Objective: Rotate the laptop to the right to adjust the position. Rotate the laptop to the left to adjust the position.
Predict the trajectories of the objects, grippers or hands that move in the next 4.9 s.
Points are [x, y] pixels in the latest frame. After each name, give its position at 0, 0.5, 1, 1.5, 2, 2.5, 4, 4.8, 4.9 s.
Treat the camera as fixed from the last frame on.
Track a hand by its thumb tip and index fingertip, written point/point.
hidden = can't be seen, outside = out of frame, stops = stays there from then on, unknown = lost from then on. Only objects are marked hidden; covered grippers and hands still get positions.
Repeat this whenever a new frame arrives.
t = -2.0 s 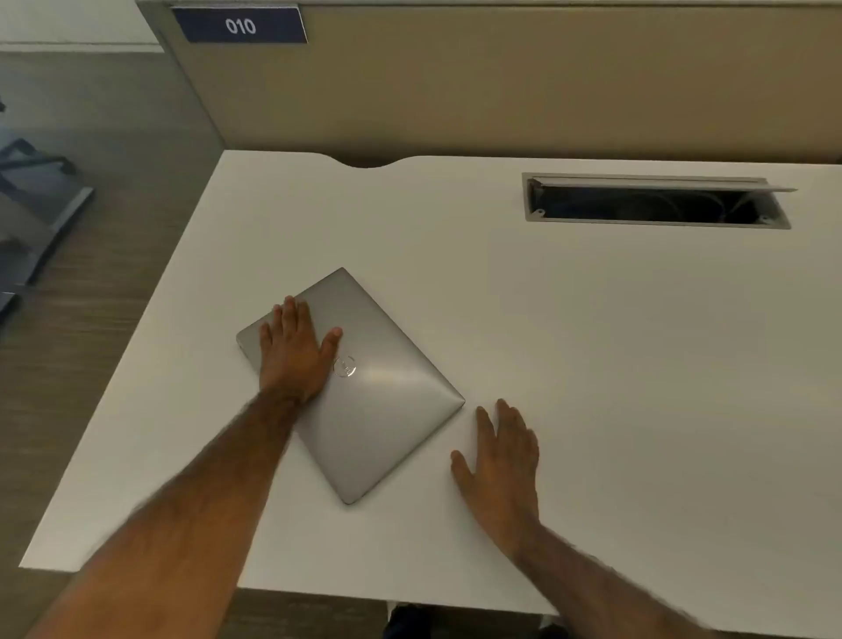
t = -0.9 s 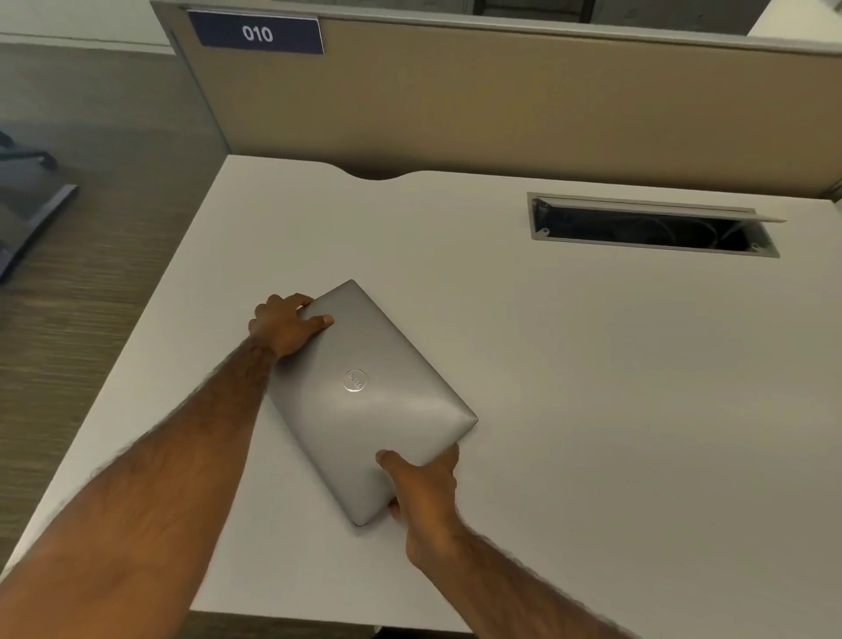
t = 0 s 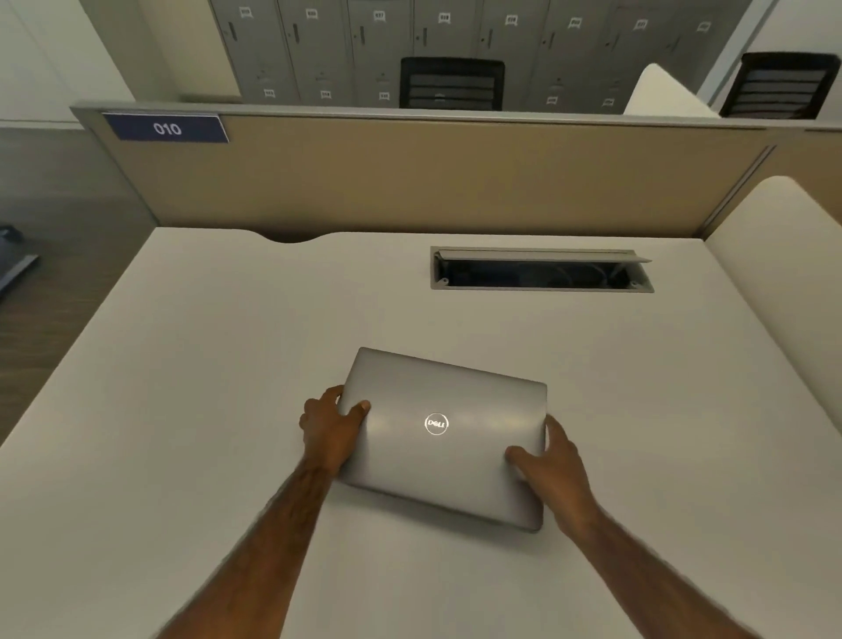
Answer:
silver Dell laptop: [437, 424] [479, 421] [476, 417] [475, 416] [477, 411] [476, 408] [471, 403] stops
left hand: [367, 402]/[344, 391] [409, 420]/[381, 409] [408, 417]/[381, 407] [407, 411]/[381, 395] [400, 420]/[382, 391] [412, 460]/[382, 437] [437, 387]/[425, 379] [449, 385]/[434, 365] [443, 384]/[429, 365]
right hand: [510, 452]/[526, 423] [554, 429]/[561, 405] [545, 415]/[554, 399] [546, 418]/[564, 402] [539, 400]/[557, 388] [516, 363]/[531, 349] [527, 413]/[542, 431] [486, 422]/[527, 423] [486, 418]/[525, 417]

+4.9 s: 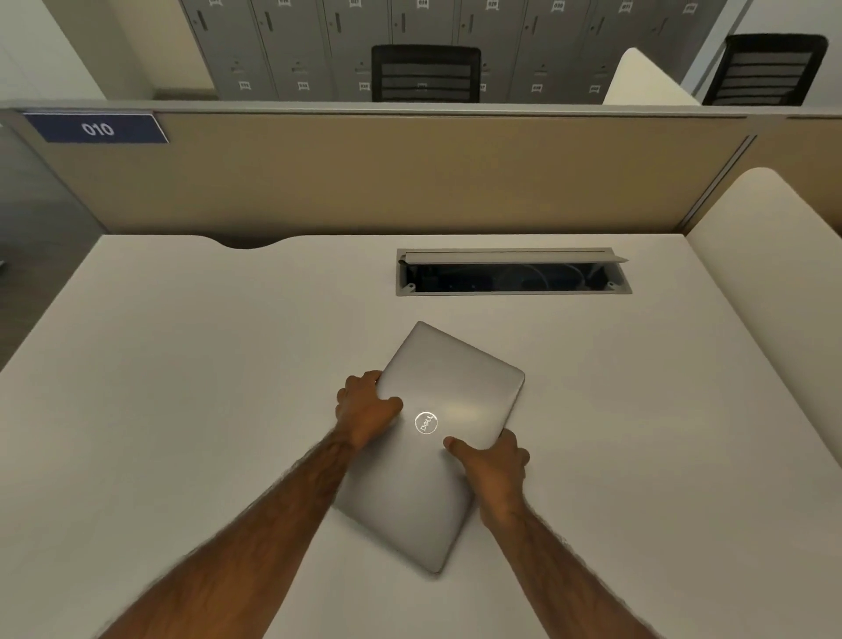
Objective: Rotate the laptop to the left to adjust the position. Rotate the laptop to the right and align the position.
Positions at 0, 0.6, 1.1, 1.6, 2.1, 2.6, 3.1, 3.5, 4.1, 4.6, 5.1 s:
silver Dell laptop: [426, 423] [415, 411] [414, 418] [418, 420] [422, 422] [422, 422] [422, 422] [436, 423] [464, 412] [472, 420] [473, 420]
left hand: [396, 406]/[386, 383] [376, 413]/[353, 392] [378, 424]/[351, 406] [385, 433]/[357, 423] [372, 435]/[355, 436] [392, 360]/[376, 351] [388, 353]/[388, 349] [381, 371]/[379, 362] [381, 408]/[376, 393] [395, 415]/[381, 402] [402, 416]/[380, 408]
right hand: [445, 440]/[490, 435] [436, 409]/[472, 389] [438, 413]/[468, 391] [437, 394]/[466, 378] [459, 389]/[474, 382] [478, 494]/[514, 485] [470, 483]/[507, 464] [506, 462]/[526, 440] [540, 392]/[548, 379] [540, 395]/[549, 385] [541, 396]/[555, 385]

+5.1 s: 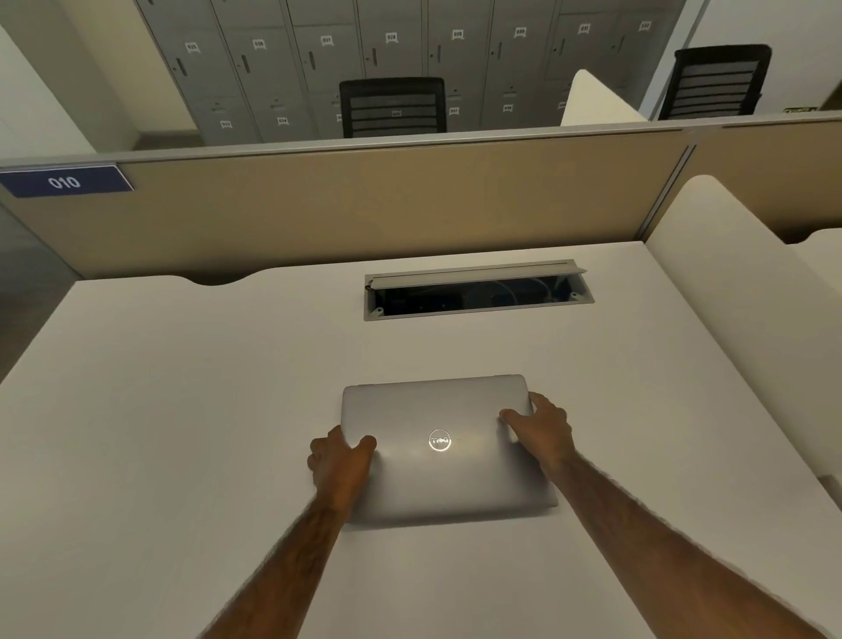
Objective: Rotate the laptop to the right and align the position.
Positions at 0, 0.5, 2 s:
left hand: [367, 441]/[347, 435] [372, 443]/[350, 438] [422, 466]/[392, 424]
right hand: [504, 411]/[520, 399] [505, 412]/[524, 402] [459, 471]/[468, 423]

